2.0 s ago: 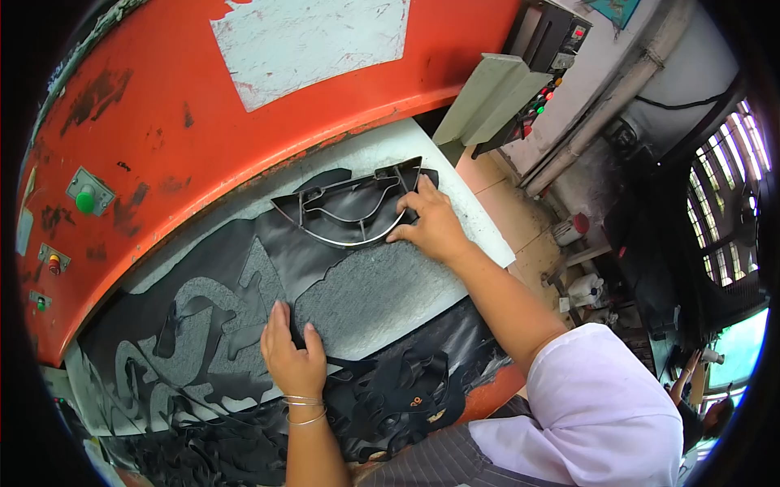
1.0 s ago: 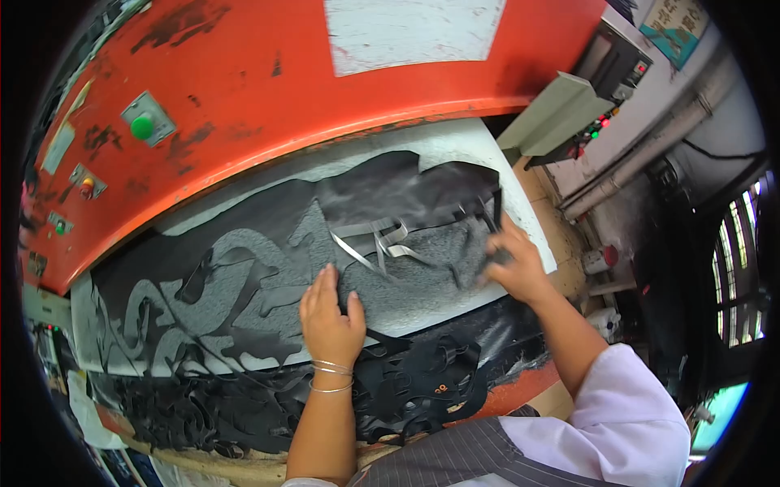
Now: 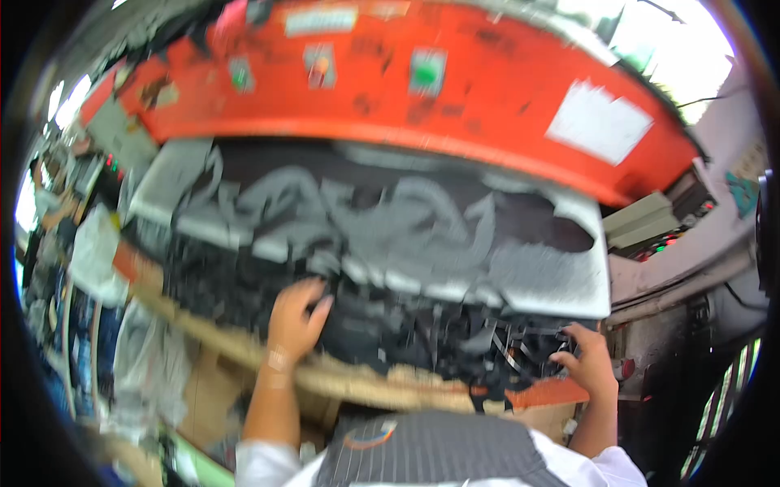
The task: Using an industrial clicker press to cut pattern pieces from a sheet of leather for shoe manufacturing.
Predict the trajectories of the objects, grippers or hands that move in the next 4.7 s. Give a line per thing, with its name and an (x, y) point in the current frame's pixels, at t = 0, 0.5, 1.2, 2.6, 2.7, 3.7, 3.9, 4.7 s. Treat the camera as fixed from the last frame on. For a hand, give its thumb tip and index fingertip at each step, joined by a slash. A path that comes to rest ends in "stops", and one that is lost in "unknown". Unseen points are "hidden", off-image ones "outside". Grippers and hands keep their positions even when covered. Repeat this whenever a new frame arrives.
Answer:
large crescent-shaped metal cutting die: (518, 347) (514, 327) stops
medium T-shaped metal cutting die: hidden outside (486, 129) (503, 212) (500, 211) (500, 211) (500, 211) (527, 173)
left hand: (333, 306)/(326, 290) (310, 341)/(300, 317) (307, 325)/(298, 306) (286, 260)/(279, 237) (277, 239)/(269, 216) (385, 380)/(385, 371) (394, 372)/(388, 370) (486, 253)/(486, 231)
right hand: (553, 358)/(567, 329) (418, 2)/outside (508, 162)/(516, 148) (488, 242)/(518, 206) (490, 242)/(527, 203) (402, 402)/(405, 374) (419, 397)/(416, 375) (522, 203)/(528, 194)

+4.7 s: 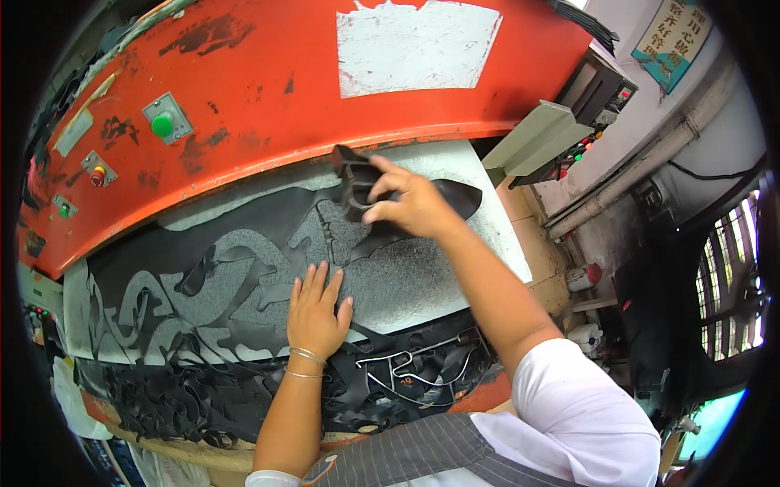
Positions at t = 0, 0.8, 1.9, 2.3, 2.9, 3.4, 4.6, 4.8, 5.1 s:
medium T-shaped metal cutting die: (357, 183) (381, 203) (382, 219) (382, 219) (388, 202) (442, 194) (450, 209) (447, 205) (441, 204)
left hand: (347, 303)/(337, 274) (345, 307)/(334, 278) (294, 458)/(293, 450) (322, 451)/(313, 444) (372, 284)/(368, 252) (373, 288)/(365, 265) (372, 293)/(364, 263) (371, 288)/(363, 260) (294, 284)/(283, 255)
right hand: (365, 227)/(373, 207) (385, 254)/(394, 224) (233, 368)/(237, 343) (357, 282)/(357, 268) (396, 211)/(404, 201) (428, 216)/(435, 208) (450, 242)/(460, 209) (449, 238)/(460, 205) (466, 221)/(494, 181)

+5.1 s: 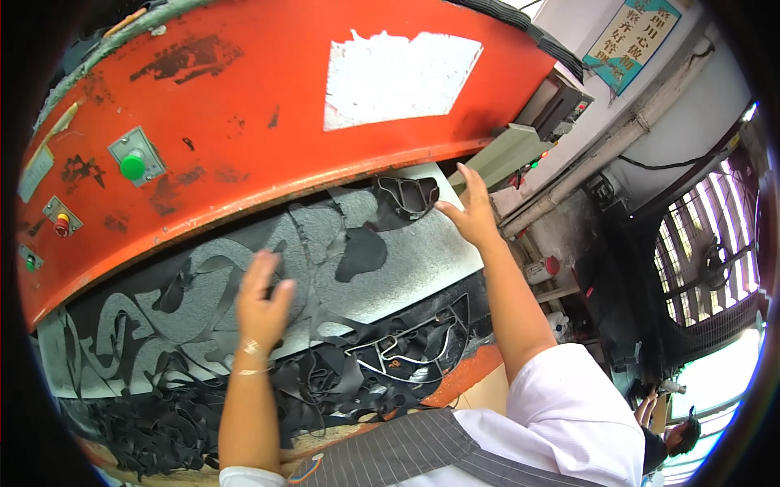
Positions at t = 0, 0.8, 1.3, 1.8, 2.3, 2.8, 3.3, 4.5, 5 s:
medium T-shaped metal cutting die: (408, 195) hidden hidden (416, 203) (423, 205) (452, 197) (389, 261) (356, 219) (340, 229)
rounded black cut leather piece: (362, 253) (362, 253) (362, 253) (362, 253) (377, 268) (369, 279) (365, 281) (393, 376) (362, 376)
black leather sheet with cutouts: (207, 286) (207, 286) (207, 286) (207, 286) (207, 286) (207, 286) (207, 286) (207, 286) (229, 292)
left hand: (278, 286)/(264, 258) (65, 348)/(59, 335) (319, 465)/(314, 466) (352, 396)/(339, 395) (385, 280)/(367, 286) (373, 283)/(364, 275) (373, 288)/(381, 284) (382, 393)/(373, 383) (350, 389)/(343, 386)
right hand: (433, 207)/(454, 167) (134, 283)/(141, 262) (238, 367)/(242, 351) (419, 232)/(427, 222) (425, 233)/(434, 227) (481, 229)/(488, 221) (411, 281)/(415, 281) (361, 252)/(368, 241) (311, 298)/(329, 293)

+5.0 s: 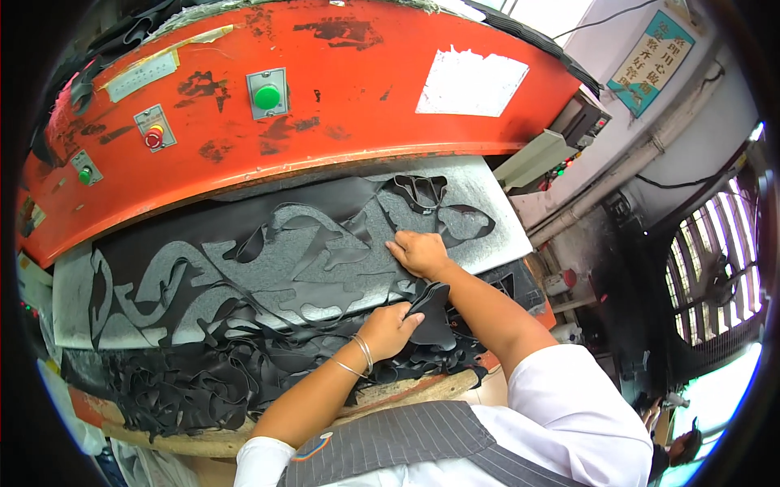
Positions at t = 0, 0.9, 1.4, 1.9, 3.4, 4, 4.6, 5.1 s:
medium T-shaped metal cutting die: (419, 191) (423, 187) (340, 193) (341, 192) hidden (352, 226) (342, 204) (365, 194)
rounded black cut leather piece: (431, 314) (362, 391) (371, 384) (367, 381) (142, 320) (327, 448) (305, 429) (309, 412)
left hand: (423, 323)/(411, 326) (368, 416)/(356, 399) (375, 408)/(358, 402) (371, 407)/(357, 396) (151, 333)/(153, 331) (331, 438)/(319, 440) (292, 433)/(291, 421) (278, 422)/(277, 410)
right hand: (386, 247)/(400, 246) (430, 181)/(431, 178) (344, 180)/(343, 180) (359, 214)/(360, 185) (321, 175)/(338, 160) (354, 238)/(356, 215) (339, 228)/(345, 222) (390, 233)/(391, 223)

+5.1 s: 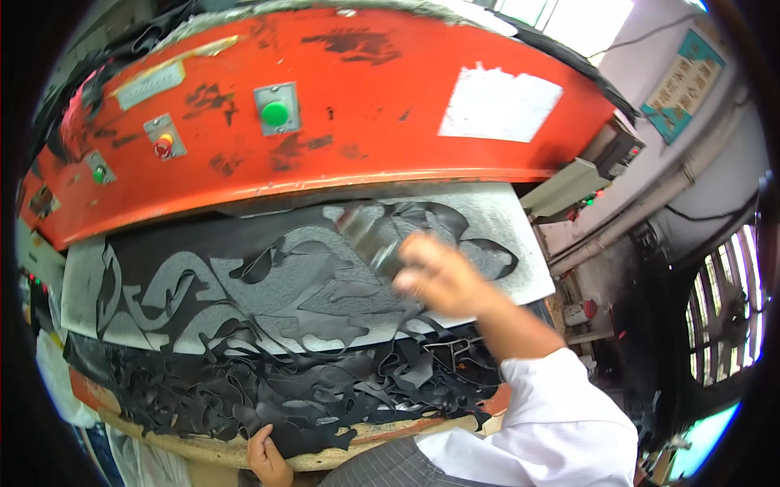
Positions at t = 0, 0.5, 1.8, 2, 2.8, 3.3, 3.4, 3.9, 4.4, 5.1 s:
medium T-shaped metal cutting die: (369, 240) outside (296, 462) (297, 461) hidden hidden hidden hidden hidden hidden
small oval metal cutting die: hidden hidden hidden hidden (216, 446) (153, 329) (159, 329) (149, 332) stops
rounded black cut leather piece: (296, 438) outside hidden hidden hidden hidden hidden hidden hidden hidden
left hand: (268, 439)/(269, 428) outside outside outside (140, 414)/(137, 407) (139, 415)/(137, 409) (138, 414)/(136, 408) (115, 396)/(112, 388) (68, 311)/(71, 320) (167, 438)/(167, 437)
right hand: (391, 287)/(396, 273) outside (275, 456)/(259, 452) (275, 452)/(262, 448) (260, 446)/(244, 445) (185, 329)/(167, 314) (189, 328)/(172, 308) (196, 308)/(200, 276) (221, 275)/(286, 244) (166, 339)/(149, 318)

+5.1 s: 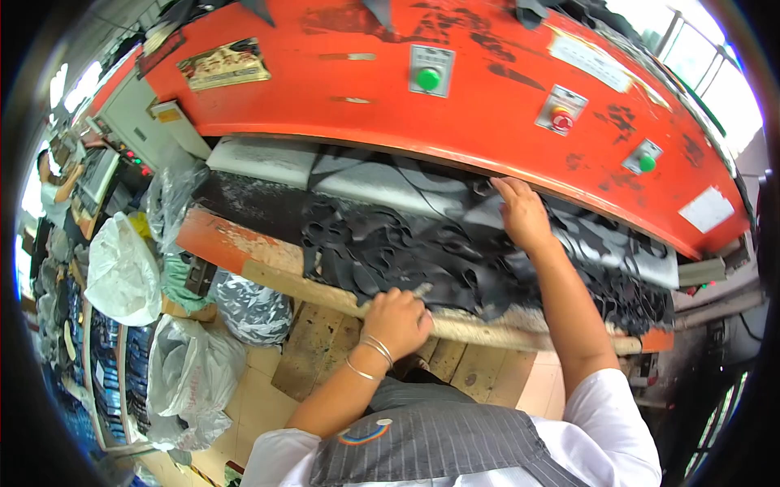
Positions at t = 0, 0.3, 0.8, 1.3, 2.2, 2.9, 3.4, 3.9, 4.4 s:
small oval metal cutting die: (484, 187) (494, 191) (370, 124) (347, 131) hidden hidden (343, 130) (363, 124) (358, 132)
left hand: (427, 314)/(417, 315) (357, 192)/(355, 190) (337, 154)/(330, 126) (337, 136)/(342, 114) (471, 78)/(459, 88) (315, 268)/(307, 271) (321, 165)/(322, 156) (337, 159)/(337, 145) (346, 157)/(346, 144)
right hand: (506, 203)/(496, 178) (499, 203)/(489, 183) (368, 135)/(376, 122) (357, 146)/(355, 122) (674, 143)/(687, 165) (293, 233)/(297, 226) (330, 131)/(356, 134) (359, 130)/(376, 118) (362, 152)/(367, 125)

